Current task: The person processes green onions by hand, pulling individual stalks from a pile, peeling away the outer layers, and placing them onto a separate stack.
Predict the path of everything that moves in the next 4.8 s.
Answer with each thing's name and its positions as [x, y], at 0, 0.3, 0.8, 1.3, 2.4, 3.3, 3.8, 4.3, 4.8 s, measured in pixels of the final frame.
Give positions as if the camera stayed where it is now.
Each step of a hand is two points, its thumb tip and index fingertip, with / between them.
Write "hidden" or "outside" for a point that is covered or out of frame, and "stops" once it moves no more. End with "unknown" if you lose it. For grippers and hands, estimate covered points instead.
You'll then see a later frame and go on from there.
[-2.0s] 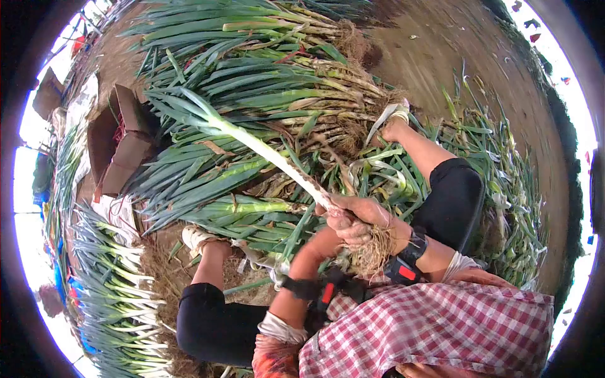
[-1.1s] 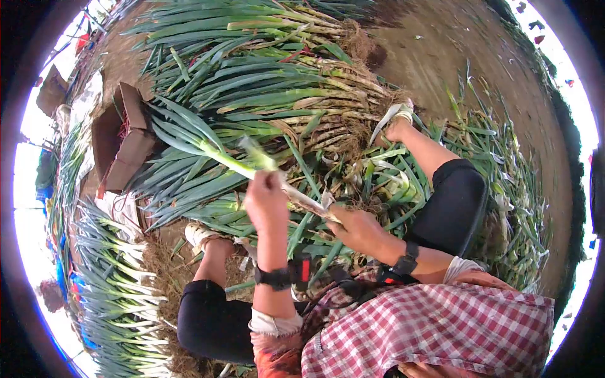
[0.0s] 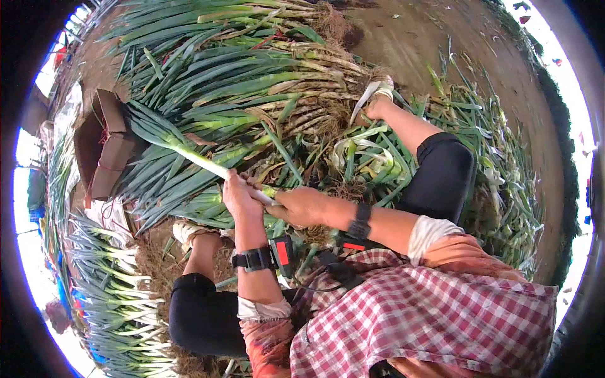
green onion with long white stalk: [222, 171] [227, 175] [195, 169] [74, 270] hidden hidden hidden hidden hidden
thick green onion with broad leaves: [208, 203] [208, 203] [208, 203] [208, 203] [231, 199] [225, 188] [247, 156] [244, 147] [232, 156]
left hand: [231, 170]/[235, 173] [212, 161]/[217, 166] [183, 157]/[193, 161] [52, 269]/[55, 258] [151, 222]/[161, 214] [198, 177]/[193, 168] [237, 154]/[245, 152] [281, 180]/[288, 177] [214, 159]/[233, 156]
right hand: [269, 213]/[284, 208] [337, 241]/[344, 239] [391, 261]/[398, 265] [373, 243]/[386, 248] [297, 200]/[298, 196] [343, 244]/[329, 212] [328, 229]/[333, 215] [311, 188]/[312, 194] [340, 196]/[335, 211]

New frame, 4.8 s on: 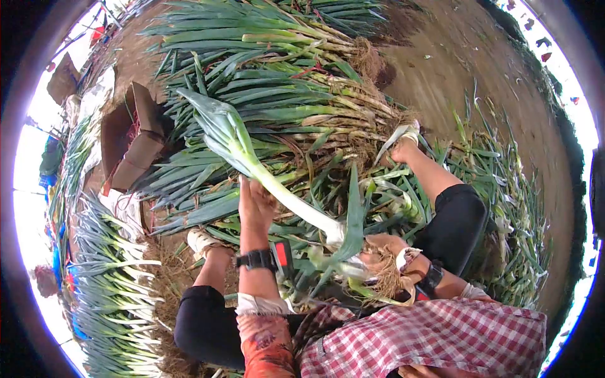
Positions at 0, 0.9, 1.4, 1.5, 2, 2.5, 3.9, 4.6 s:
thick green onion with broad leaves: [267, 180] [263, 182] [269, 175] [284, 173] [221, 191] [166, 187] [164, 216] [143, 211]
left hand: [248, 179]/[267, 179] [259, 191]/[273, 195] [300, 208]/[296, 205] [347, 258]/[342, 250] [221, 187]/[232, 187] [174, 185]/[172, 181] [119, 200]/[127, 197] [121, 211]/[127, 196]
right hand: [367, 235]/[361, 249] [354, 236]/[343, 244] [343, 231]/[340, 237] [339, 221]/[337, 226] [313, 269]/[311, 245] [242, 249]/[227, 235] [306, 285]/[289, 274] [211, 276]/[220, 262]

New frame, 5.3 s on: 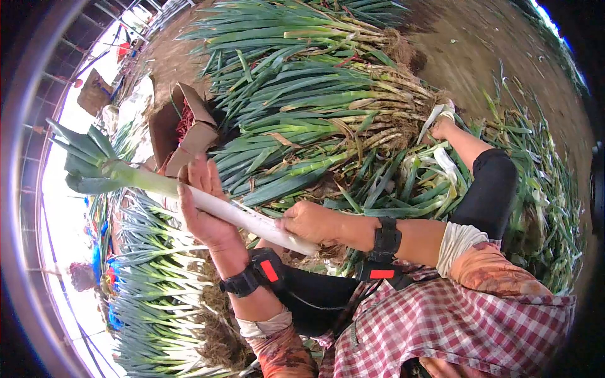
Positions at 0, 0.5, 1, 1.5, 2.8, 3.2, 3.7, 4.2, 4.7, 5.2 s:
thick green onion with broad leaves: [203, 200] [216, 189] [269, 172] [139, 259] hidden hidden hidden hidden hidden hidden
green onion with blue-green leaves: [298, 170] [298, 170] [298, 170] [298, 170] [298, 170] [323, 173] [277, 207] [334, 149] [334, 122] [314, 136]
green onion with bent bright green leaves: hidden hidden hidden hidden [329, 129] [335, 148] [364, 155] [355, 158] stops
left hand: [180, 187]/[185, 167] [214, 179]/[220, 171] [292, 183]/[293, 179] [127, 255]/[137, 252] [323, 181]/[321, 182] [305, 186]/[314, 191] [226, 188]/[239, 189] [301, 146]/[307, 154] [389, 199]/[399, 202] [287, 176]/[308, 172]
right hand: [278, 223]/[287, 231] [337, 184]/[338, 176] [346, 120]/[356, 132] [398, 182]/[404, 188] [379, 147]/[375, 141] [371, 189]/[374, 179] [399, 157]/[399, 164] [404, 219]/[408, 206] [384, 171]/[387, 169] [399, 194]/[390, 190]

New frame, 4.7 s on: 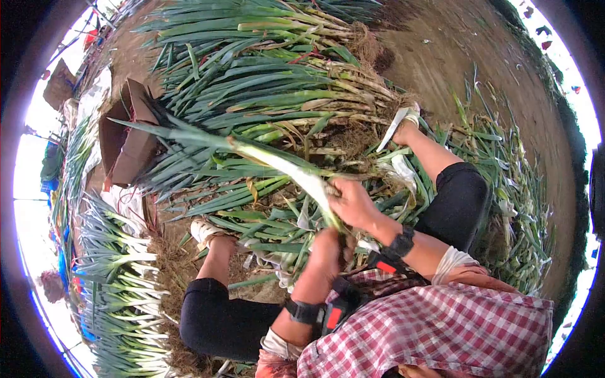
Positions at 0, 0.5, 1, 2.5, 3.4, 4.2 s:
green onion with blue-green leaves: [260, 154] [239, 175] [191, 207] [106, 269] hidden hidden
green onion with bent bright green leaves: [293, 168] [293, 168] [293, 168] [293, 168] [299, 172] [254, 162]
left hand: [331, 225]/[342, 229] [220, 201]/[245, 193] [141, 184]/[154, 196] [76, 302]/[74, 294] [230, 199]/[239, 199] [242, 144]/[252, 145]
right hand: [325, 196]/[330, 192] [338, 230]/[329, 222] [268, 229]/[256, 232] [353, 244]/[367, 243] [347, 188]/[350, 183] [334, 226]/[331, 201]

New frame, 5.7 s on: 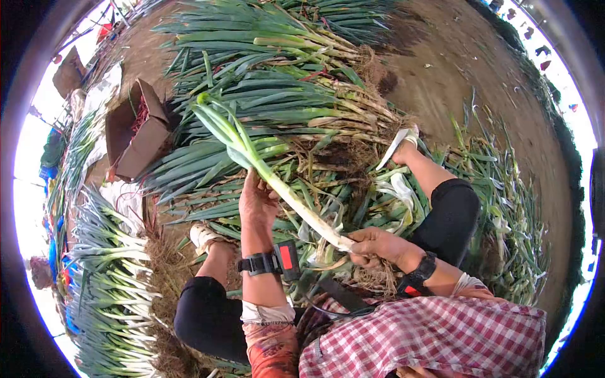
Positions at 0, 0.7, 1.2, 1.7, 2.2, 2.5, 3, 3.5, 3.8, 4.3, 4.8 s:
green onion with bent bright green leaves: [269, 177] [292, 159] [263, 181] [260, 186] [194, 181] [163, 189] [135, 200] [124, 212] [135, 212] [143, 216] [172, 217]
left hand: [249, 167]/[262, 169] [337, 234]/[330, 235] [263, 181]/[264, 184] [334, 225]/[328, 220] [211, 177]/[220, 176] [170, 178]/[174, 178] [125, 187]/[138, 189] [118, 213]/[138, 206] [125, 220]/[152, 222] [127, 215]/[148, 219] [163, 199]/[185, 222]
right hand: [353, 248]/[341, 249] [332, 211]/[333, 215] [329, 233]/[330, 215] [325, 227]/[323, 215] [272, 235]/[265, 200] [278, 232]/[272, 221] [262, 200]/[268, 186] [192, 228]/[194, 221] [205, 233]/[206, 231] [210, 223]/[223, 226] [299, 213]/[309, 219]

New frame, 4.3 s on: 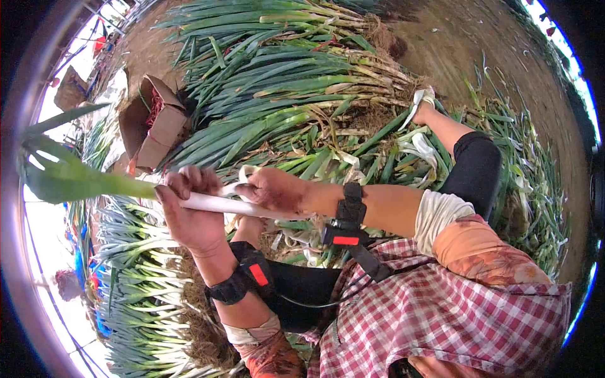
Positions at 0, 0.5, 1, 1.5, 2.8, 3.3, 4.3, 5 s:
green onion with bent bright green leaves: [170, 194] [202, 191] [182, 190] [174, 226] hidden hidden hidden hidden
slender green onion with yellowish stalk: [279, 167] [279, 167] [279, 167] [279, 167] [306, 168] [268, 189] [310, 102] hidden
left hand: [155, 189]/[177, 190] [191, 169]/[215, 190] [172, 172]/[187, 183] [182, 221]/[188, 219] [222, 173]/[235, 171] [234, 175]/[243, 173] [229, 153]/[231, 148] [246, 156]/[239, 145]
right hand: [240, 193]/[252, 196] [326, 179]/[337, 186] [326, 172]/[327, 163] [277, 248]/[264, 225] [343, 170]/[346, 167] [313, 194]/[320, 205] [356, 111]/[349, 116] [403, 84]/[409, 78]

